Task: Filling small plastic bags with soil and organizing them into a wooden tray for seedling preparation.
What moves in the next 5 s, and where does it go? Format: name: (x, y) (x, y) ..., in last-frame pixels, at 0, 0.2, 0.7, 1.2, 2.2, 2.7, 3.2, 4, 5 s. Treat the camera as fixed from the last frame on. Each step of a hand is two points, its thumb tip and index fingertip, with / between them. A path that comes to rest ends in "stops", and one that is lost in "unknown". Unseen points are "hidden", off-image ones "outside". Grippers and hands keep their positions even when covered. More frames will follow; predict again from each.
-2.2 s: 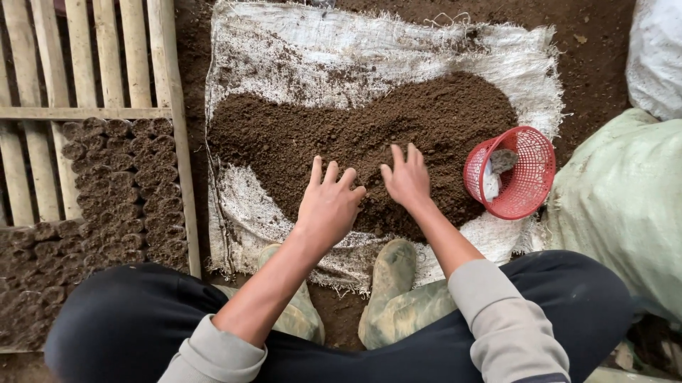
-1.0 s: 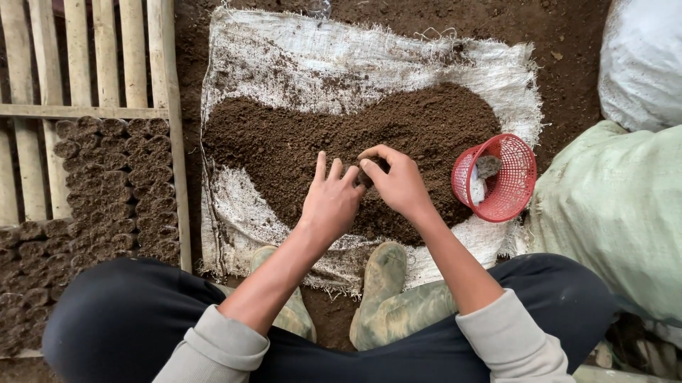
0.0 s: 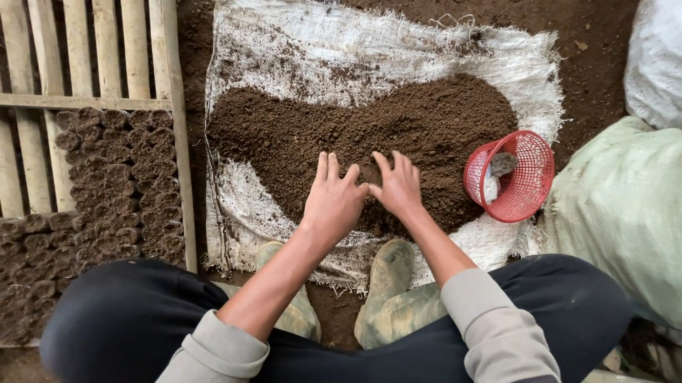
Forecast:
small clear plastic bag of soil: (360, 177) (363, 176) (369, 174) (375, 172) (373, 172) (377, 173) (393, 174) (387, 155) (376, 165)
left hand: (357, 198)/(357, 189) (356, 200)/(356, 190) (357, 195)/(360, 188) (361, 195)/(368, 188) (367, 196)/(371, 191) (371, 195)/(372, 189) (377, 198)/(390, 183) (389, 169)/(396, 143) (391, 179)/(392, 156)
right hand: (370, 186)/(375, 153) (385, 163)/(394, 148) (365, 186)/(362, 170) (380, 161)/(375, 152) (401, 187)/(378, 182) (395, 187)/(385, 180) (403, 177)/(399, 193) (415, 153)/(409, 144) (385, 193)/(388, 164)

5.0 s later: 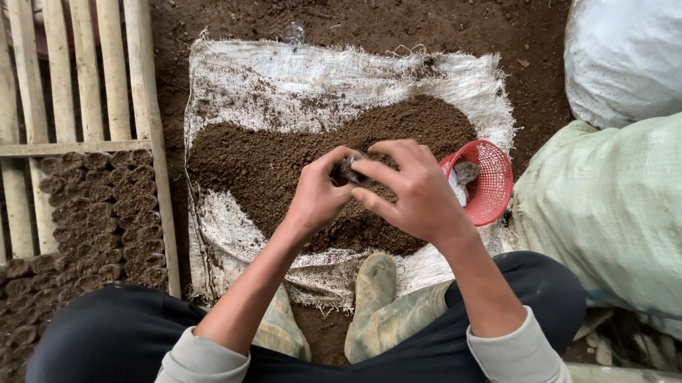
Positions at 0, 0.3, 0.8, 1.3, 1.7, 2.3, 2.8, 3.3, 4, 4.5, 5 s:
small clear plastic bag of soil: (347, 170) (350, 172) (353, 161) (354, 161) (349, 167) (348, 172) (347, 172) (346, 172) (330, 179) (330, 178) (338, 179)
left hand: (363, 184)/(363, 163) (370, 191)/(366, 168) (366, 177)/(362, 142) (364, 179)/(368, 146) (359, 179)/(369, 159) (361, 182)/(366, 161) (358, 180)/(366, 167) (356, 190)/(363, 165) (332, 197)/(344, 168) (339, 193)/(346, 166) (345, 195)/(351, 172)
right hand: (355, 194)/(357, 168) (368, 165)/(384, 154) (370, 162)/(367, 184) (379, 150)/(379, 174) (366, 188)/(350, 175) (377, 180)/(355, 163) (370, 181)/(353, 169) (368, 155)/(359, 143) (349, 160)/(349, 174) (354, 198)/(358, 180) (375, 171)/(365, 161)

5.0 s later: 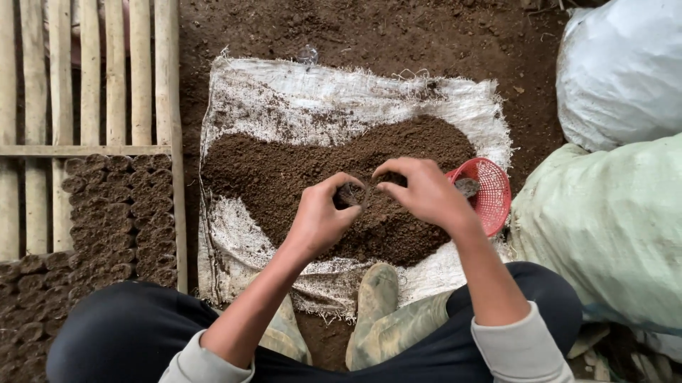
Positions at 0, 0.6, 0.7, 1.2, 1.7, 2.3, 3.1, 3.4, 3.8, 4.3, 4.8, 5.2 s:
small clear plastic bag of soil: (350, 195) (354, 197) (353, 198) (354, 194) (349, 195) (347, 191) (353, 194) (355, 191) (352, 191) (351, 174) (343, 181) (343, 185)
left hand: (356, 211)/(362, 189) (357, 210)/(362, 193) (358, 210)/(362, 193) (364, 213)/(364, 196) (365, 207)/(360, 189) (360, 203)/(357, 185) (359, 204)/(359, 192) (359, 209)/(359, 184) (371, 209)/(365, 182) (361, 188)/(358, 151) (357, 193)/(362, 167) (362, 196)/(368, 177)
right hand: (385, 188)/(375, 178) (370, 195)/(360, 182) (369, 197)/(359, 184) (366, 195)/(354, 178) (365, 188)/(347, 180) (365, 199)/(361, 193) (353, 194)/(358, 177) (374, 172)/(369, 161) (363, 182)/(363, 179) (371, 172)/(367, 169) (375, 186)/(342, 178) (370, 191)/(341, 180)

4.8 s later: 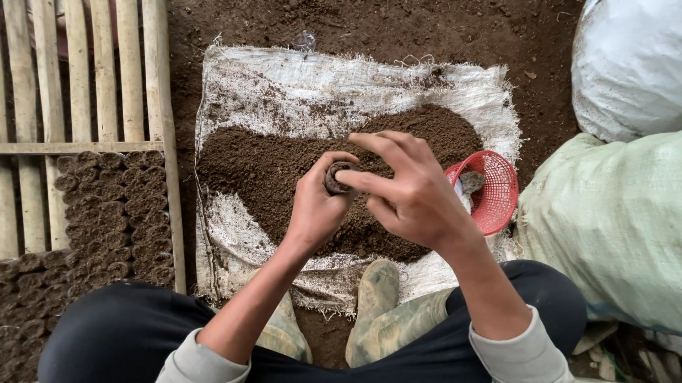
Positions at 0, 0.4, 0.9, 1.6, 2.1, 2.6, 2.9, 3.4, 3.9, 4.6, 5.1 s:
small clear plastic bag of soil: (340, 178) (340, 182) (337, 185) (336, 178) (346, 177) (353, 180) (352, 181) (350, 178) (353, 176) stops
left hand: (355, 189)/(360, 162) (361, 193)/(367, 172) (357, 191)/(350, 169) (353, 188)/(354, 165) (361, 189)/(357, 175) (362, 197)/(366, 174) (361, 192)/(362, 177) (360, 190)/(361, 176) (363, 192)/(360, 167) (363, 192)/(365, 169) (364, 193)/(365, 168)
right hand: (374, 185)/(338, 176) (369, 189)/(337, 178) (358, 190)/(351, 154) (347, 167)/(347, 177) (369, 173)/(366, 164) (384, 166)/(372, 155) (368, 180)/(357, 165) (358, 182)/(348, 163) (383, 173)/(364, 165) (383, 183)/(364, 177) (384, 165)/(372, 153)

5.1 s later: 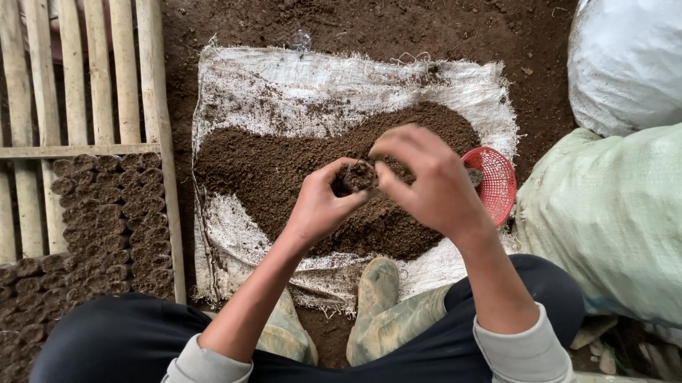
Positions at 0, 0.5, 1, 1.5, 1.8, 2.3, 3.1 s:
left hand: (364, 195)/(365, 170) (365, 200)/(367, 171) (365, 196)/(368, 170) (371, 197)/(368, 170) (366, 195)/(366, 172) (371, 203)/(369, 179) (368, 181)/(365, 144)
right hand: (383, 168)/(371, 155) (394, 151)/(386, 146) (390, 188)/(364, 176) (387, 187)/(362, 170) (382, 192)/(356, 174) (368, 179)/(371, 176) (395, 155)/(382, 152)

